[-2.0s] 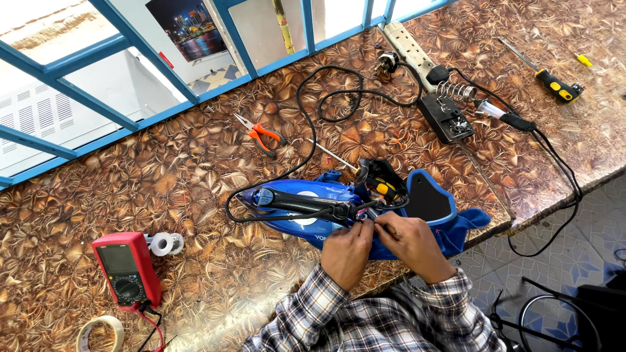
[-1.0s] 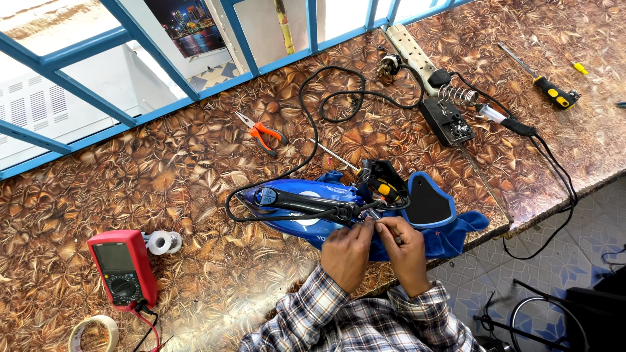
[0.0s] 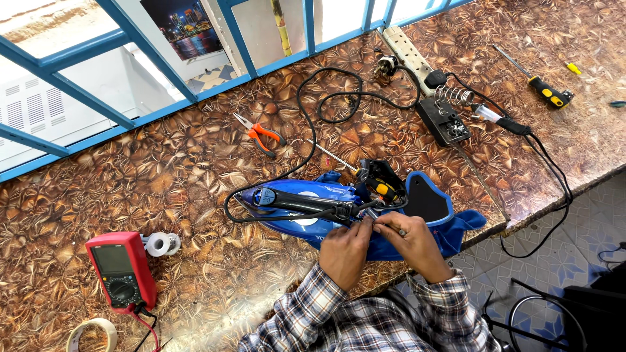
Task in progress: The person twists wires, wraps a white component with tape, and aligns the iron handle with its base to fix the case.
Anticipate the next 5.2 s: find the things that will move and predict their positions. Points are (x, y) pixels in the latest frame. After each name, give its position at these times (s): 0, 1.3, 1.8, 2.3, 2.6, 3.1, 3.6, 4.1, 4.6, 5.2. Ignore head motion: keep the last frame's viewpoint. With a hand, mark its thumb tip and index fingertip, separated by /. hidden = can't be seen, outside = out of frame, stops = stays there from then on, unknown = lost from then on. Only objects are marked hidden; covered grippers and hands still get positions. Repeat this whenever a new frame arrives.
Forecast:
left hand: (362, 237)/(369, 215) (362, 235)/(365, 214) (365, 229)/(364, 210) (365, 234)/(366, 215) (368, 234)/(371, 217) (366, 234)/(368, 218) (367, 235)/(368, 216) (367, 234)/(367, 218) (367, 237)/(365, 230) (367, 235)/(368, 228)

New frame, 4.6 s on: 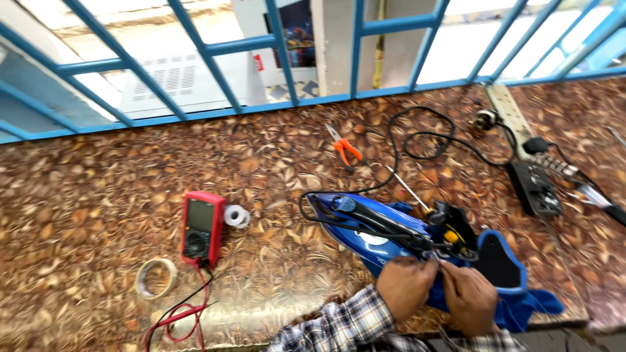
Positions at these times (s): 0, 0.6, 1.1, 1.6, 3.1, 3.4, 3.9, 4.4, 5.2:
iron's thin internal wires: (435, 256) (433, 257) (436, 257) (441, 260) (439, 259) (444, 257) (442, 258) (441, 258) (452, 261)
left hand: (431, 276)/(430, 268) (432, 274)/(434, 267) (429, 272)/(429, 272) (432, 276)/(436, 268) (433, 271)/(439, 264) (432, 276)/(442, 265) (432, 275)/(441, 266) (435, 273)/(436, 264) (448, 273)/(452, 267)
right hand: (443, 270)/(444, 263) (443, 271)/(434, 267) (446, 272)/(445, 265) (456, 270)/(447, 271) (444, 279)/(446, 267) (450, 270)/(444, 270) (449, 268)/(446, 264) (449, 271)/(447, 261) (456, 269)/(451, 268)

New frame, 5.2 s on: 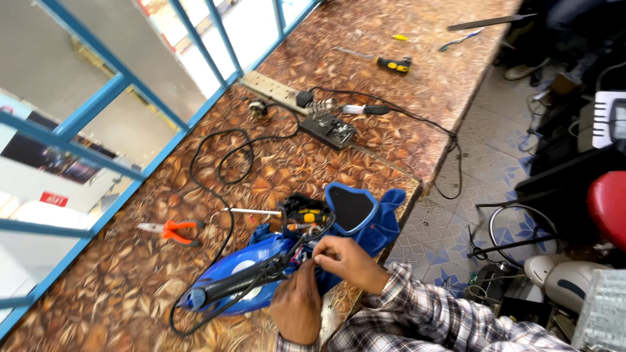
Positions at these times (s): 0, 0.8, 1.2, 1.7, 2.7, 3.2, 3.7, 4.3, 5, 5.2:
iron's thin internal wires: (308, 255) (300, 261) (296, 262) (301, 263) (294, 262) (294, 262) (292, 262) stops
left hand: (313, 269)/(312, 260) (307, 275)/(307, 263) (306, 275)/(306, 265) (313, 273)/(304, 266) (310, 280)/(303, 261) (312, 281)/(304, 260) (311, 279)/(302, 260) stops

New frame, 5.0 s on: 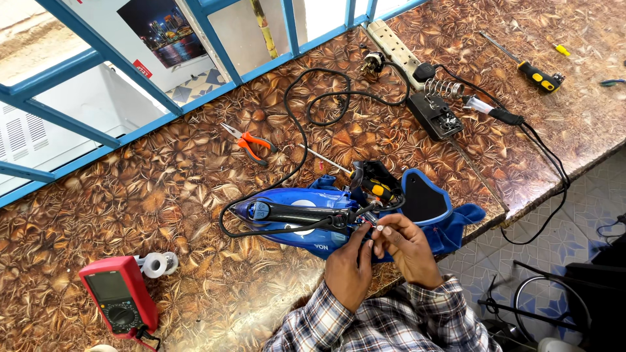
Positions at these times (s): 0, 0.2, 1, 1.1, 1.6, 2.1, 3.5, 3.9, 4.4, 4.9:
small white component: (379, 228) (380, 228) (381, 225) (381, 224) (376, 227) (371, 227) (405, 256) (406, 258) (384, 253) (386, 218)
left hand: (369, 244)/(369, 224) (369, 244)/(368, 224) (369, 244)/(368, 223) (369, 244)/(368, 223) (369, 244)/(368, 224) (369, 245)/(367, 223) (407, 267)/(404, 251) (409, 268)/(406, 256) (388, 258)/(384, 254) (380, 234)/(371, 213)
right hand: (386, 230)/(379, 224) (386, 230)/(381, 225) (389, 226)/(383, 221) (390, 224)/(384, 221) (385, 231)/(380, 225) (371, 234)/(368, 222) (416, 252)/(394, 259) (417, 252)/(397, 266) (391, 246)/(380, 254) (391, 219)/(385, 219)

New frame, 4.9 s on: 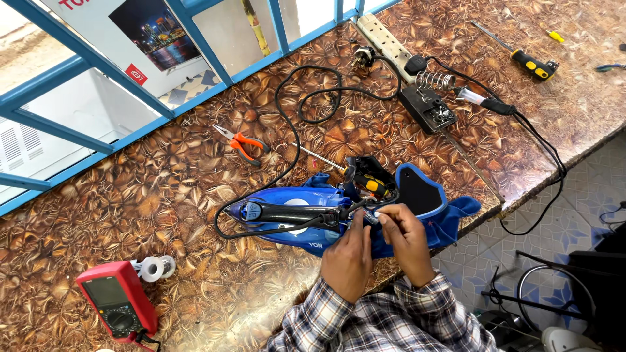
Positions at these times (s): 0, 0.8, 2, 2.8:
roll of masking tape: (106, 350) (106, 350) (106, 350) (131, 345)
left hand: (371, 231)/(361, 210) (366, 233)/(358, 210) (402, 237)/(389, 212) outside
right hand: (382, 216)/(376, 216) (366, 219)/(362, 215) (354, 264)/(347, 255) (306, 308)/(298, 300)

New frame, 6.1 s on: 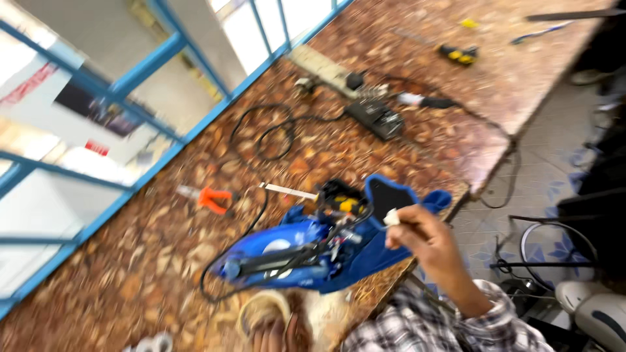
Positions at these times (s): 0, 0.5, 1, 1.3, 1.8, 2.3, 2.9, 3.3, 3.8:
short strip of masking tape: (392, 217) (365, 235) (363, 259) (355, 243) (344, 239) (341, 244) (345, 248) (346, 251) (351, 244)
left hand: (294, 314)/(284, 319) (339, 297)/(331, 282) (354, 262)/(355, 261) (355, 265)/(340, 245) (351, 265)/(336, 240) (347, 267)/(338, 247) (350, 260)/(344, 249) (351, 263)/(347, 261) (348, 262)/(346, 259)
right hand: (393, 231)/(390, 223) (370, 245)/(364, 239) (367, 264)/(358, 249) (361, 246)/(358, 247) (345, 242)/(346, 241) (344, 245)/(346, 246) (352, 252)/(347, 252) (352, 259)/(348, 253) (353, 248)/(365, 227)

